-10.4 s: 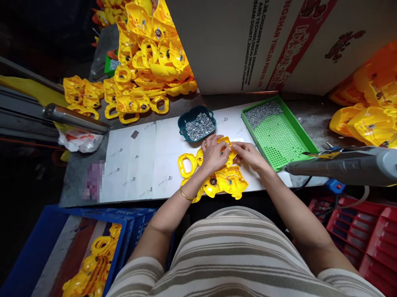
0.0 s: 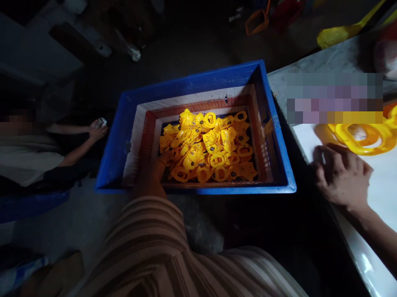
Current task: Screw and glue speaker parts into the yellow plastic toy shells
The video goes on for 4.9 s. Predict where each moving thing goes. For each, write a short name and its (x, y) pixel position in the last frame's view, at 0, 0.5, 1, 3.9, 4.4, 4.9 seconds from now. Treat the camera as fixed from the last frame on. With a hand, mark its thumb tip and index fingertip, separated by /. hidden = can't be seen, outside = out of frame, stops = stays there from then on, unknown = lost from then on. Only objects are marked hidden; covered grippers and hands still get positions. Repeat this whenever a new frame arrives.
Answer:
yellow toy shells with handles: hidden hidden (142, 124) outside stops
bunch of yellow toy shells: hidden hidden hidden (185, 115) (229, 98) outside
right hand: (315, 163)/(322, 148) (314, 161)/(320, 148) (314, 162)/(316, 146) (294, 193)/(296, 193) (289, 189)/(289, 181) (285, 183)/(288, 173)

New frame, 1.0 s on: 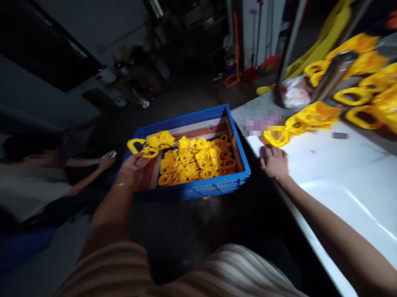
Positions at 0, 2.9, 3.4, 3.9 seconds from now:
yellow toy shells with handles: (152, 144) (335, 148) stops
bunch of yellow toy shells: hidden (181, 141) (205, 126) (358, 188)
left hand: (146, 149)/(151, 149) (174, 140)/(183, 141) (200, 113)/(210, 115) (394, 179)/(381, 173)
right hand: (260, 157)/(261, 148) (254, 181)/(256, 181) (249, 178)/(250, 174) (246, 174)/(248, 168)

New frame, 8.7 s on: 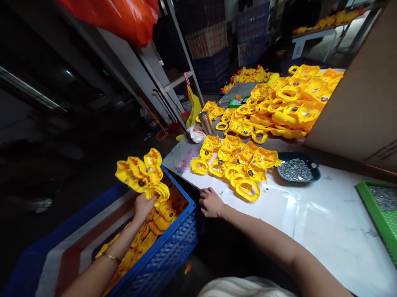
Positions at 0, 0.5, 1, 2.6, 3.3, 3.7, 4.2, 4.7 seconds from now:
bunch of yellow toy shells: (143, 175) (214, 146) (213, 151) (218, 148) stops
yellow toy shell with speaker: hidden hidden hidden (308, 225) (304, 214) (314, 213) stops
left hand: (157, 193)/(155, 195) (209, 160)/(206, 157) (203, 161)/(202, 159) (303, 234)/(297, 228) (287, 230)/(285, 220) (341, 241)/(335, 224) (362, 240)/(358, 237) (376, 254)/(361, 243)
right hand: (202, 210)/(201, 207) (233, 235)/(229, 235) (237, 240)/(234, 242) (367, 286)/(360, 275) (371, 291)/(365, 275) (359, 257)/(350, 244) (365, 261)/(364, 250) (380, 259)/(377, 257)

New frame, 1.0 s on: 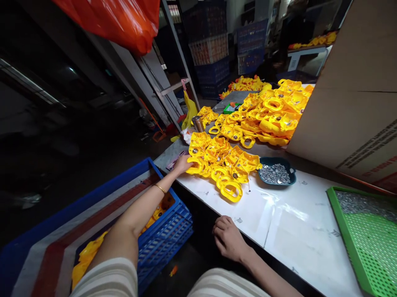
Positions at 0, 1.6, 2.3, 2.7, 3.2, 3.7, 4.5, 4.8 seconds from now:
yellow toy shell with speaker: hidden (279, 223) (276, 214) (281, 212) stops
left hand: (194, 162)/(193, 161) (274, 231)/(272, 227) (262, 229)/(262, 220) (306, 239)/(303, 224) (321, 237)/(319, 235) (328, 249)/(320, 240) (308, 258)/(306, 247) (299, 291)/(309, 279)
right hand: (217, 237)/(214, 239) (323, 278)/(320, 270) (326, 283)/(324, 270) (319, 253)/(314, 242) (323, 256)/(324, 247) (333, 254)/(332, 252) (323, 250)/(323, 245) (311, 243)/(312, 238)

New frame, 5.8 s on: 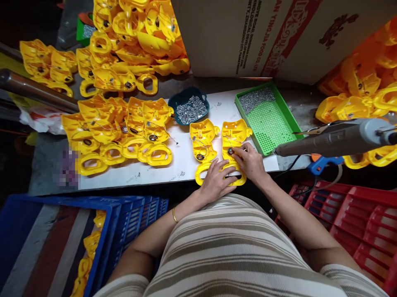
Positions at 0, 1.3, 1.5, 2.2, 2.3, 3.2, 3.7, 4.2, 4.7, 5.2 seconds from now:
left hand: (235, 188)/(237, 182) (235, 188)/(236, 182) (237, 188)/(238, 181) (236, 188)/(237, 182) (236, 188)/(237, 182) (228, 180)/(228, 177) (206, 171)/(202, 160) (206, 169)/(203, 161) (206, 157)/(206, 157) (201, 155)/(203, 158)
right hand: (234, 154)/(231, 150) (247, 159)/(244, 156) (250, 158)/(245, 155) (236, 162)/(234, 162) (236, 162)/(234, 162) (247, 169)/(239, 157) (215, 162)/(212, 159) (212, 158)/(210, 157) (209, 154)/(205, 151) (206, 163)/(203, 158)

